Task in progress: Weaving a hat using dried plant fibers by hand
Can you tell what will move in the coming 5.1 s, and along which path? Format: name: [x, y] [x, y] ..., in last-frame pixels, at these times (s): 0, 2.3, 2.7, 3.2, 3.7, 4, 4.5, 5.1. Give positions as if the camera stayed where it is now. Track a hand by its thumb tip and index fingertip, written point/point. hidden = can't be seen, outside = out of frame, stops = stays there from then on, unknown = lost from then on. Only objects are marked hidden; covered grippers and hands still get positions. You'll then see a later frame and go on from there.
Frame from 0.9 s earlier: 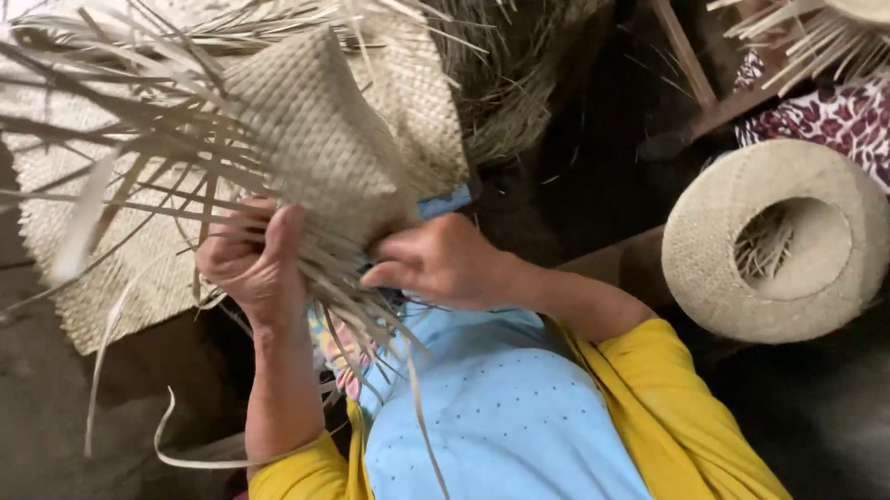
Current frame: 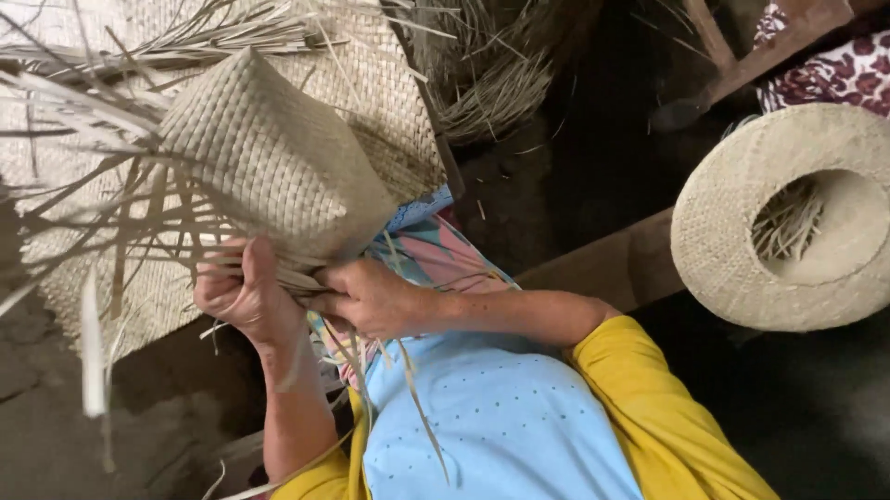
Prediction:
partly woven straw hat with loose fibers: [264, 164] [292, 213] [327, 225] [329, 240] [326, 221] [339, 243] [325, 223] [315, 224]
left hand: [260, 242]/[260, 264] outside [296, 377]/[292, 370] [355, 286]/[362, 296] [360, 284]/[359, 299] [365, 299]/[367, 302] [365, 281]/[375, 261] [336, 275]/[344, 284]
right hand: [304, 299]/[328, 314] [331, 299]/[366, 335] [366, 320]/[394, 348] [380, 376]/[383, 361] outside [258, 252]/[272, 239] [347, 317]/[328, 317] [331, 318]/[334, 303]

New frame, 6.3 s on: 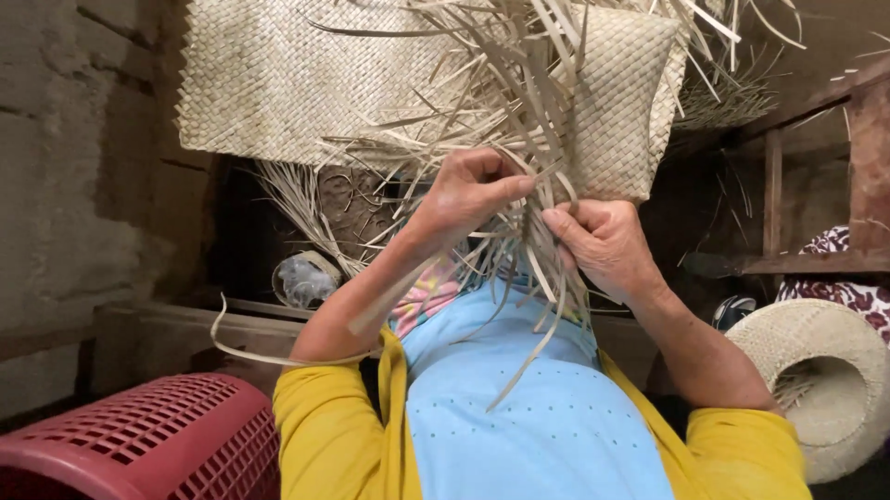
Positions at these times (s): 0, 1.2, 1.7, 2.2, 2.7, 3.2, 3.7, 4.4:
partly woven straw hat with loose fibers: [591, 111] [587, 96] [591, 100] [588, 93] [593, 89] [591, 97] [592, 88] [589, 104]
left hand: [539, 187]/[522, 193] [534, 200]/[532, 204] [538, 199]/[529, 208] [539, 207]/[537, 205] [536, 189]/[541, 182] [538, 183]/[538, 176] [535, 190]/[536, 192] [537, 186]/[542, 182]
right hand: [543, 211]/[544, 240] [540, 199]/[536, 168] [557, 198]/[538, 177] [531, 181]/[516, 179] [532, 172]/[522, 179] [547, 175]/[531, 188] [530, 161]/[534, 151] [557, 210]/[552, 185]

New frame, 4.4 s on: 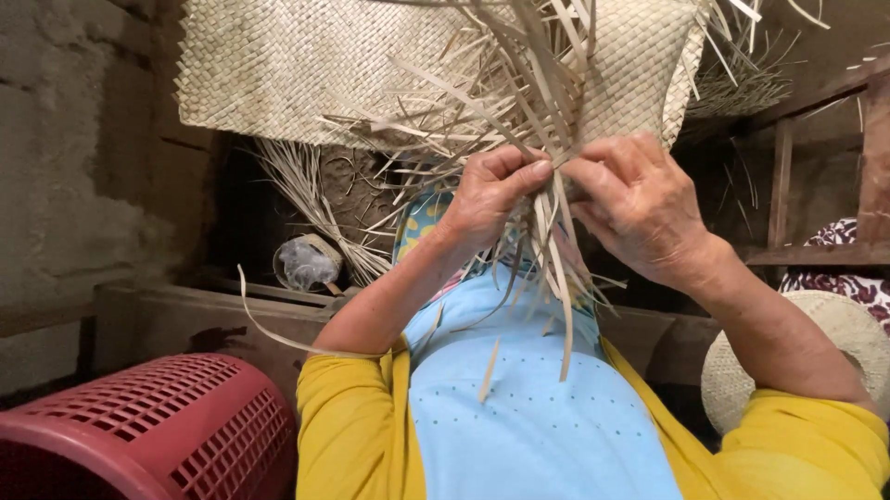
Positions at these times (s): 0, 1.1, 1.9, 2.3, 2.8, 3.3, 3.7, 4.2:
partly woven straw hat with loose fibers: [605, 83] [600, 79] [585, 63] [567, 60] [561, 56] [562, 76] stops
left hand: [547, 169]/[553, 165] [554, 159]/[555, 169] [548, 155]/[552, 155] [542, 164]/[536, 163] [526, 155]/[530, 145] [524, 154]/[524, 167] [540, 157]/[527, 144] [531, 152]/[514, 158]
right hand: [569, 194]/[564, 167] [567, 194]/[570, 191] [554, 176]/[552, 152] [521, 154]/[528, 143] [543, 144]/[534, 126] [555, 193]/[561, 193] [559, 200]/[567, 207] [549, 171]/[534, 169]

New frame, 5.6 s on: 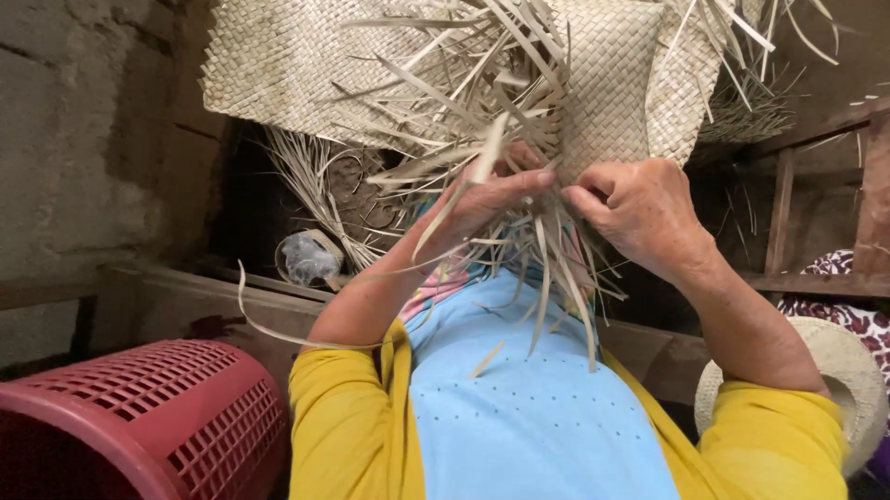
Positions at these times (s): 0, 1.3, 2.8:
partly woven straw hat with loose fibers: [581, 94] [559, 86] [572, 76]
left hand: [553, 177]/[550, 167] [526, 192]/[533, 182] [533, 179]/[528, 180]
right hand: [570, 193]/[577, 191] [517, 196]/[517, 169] [503, 169]/[514, 155]

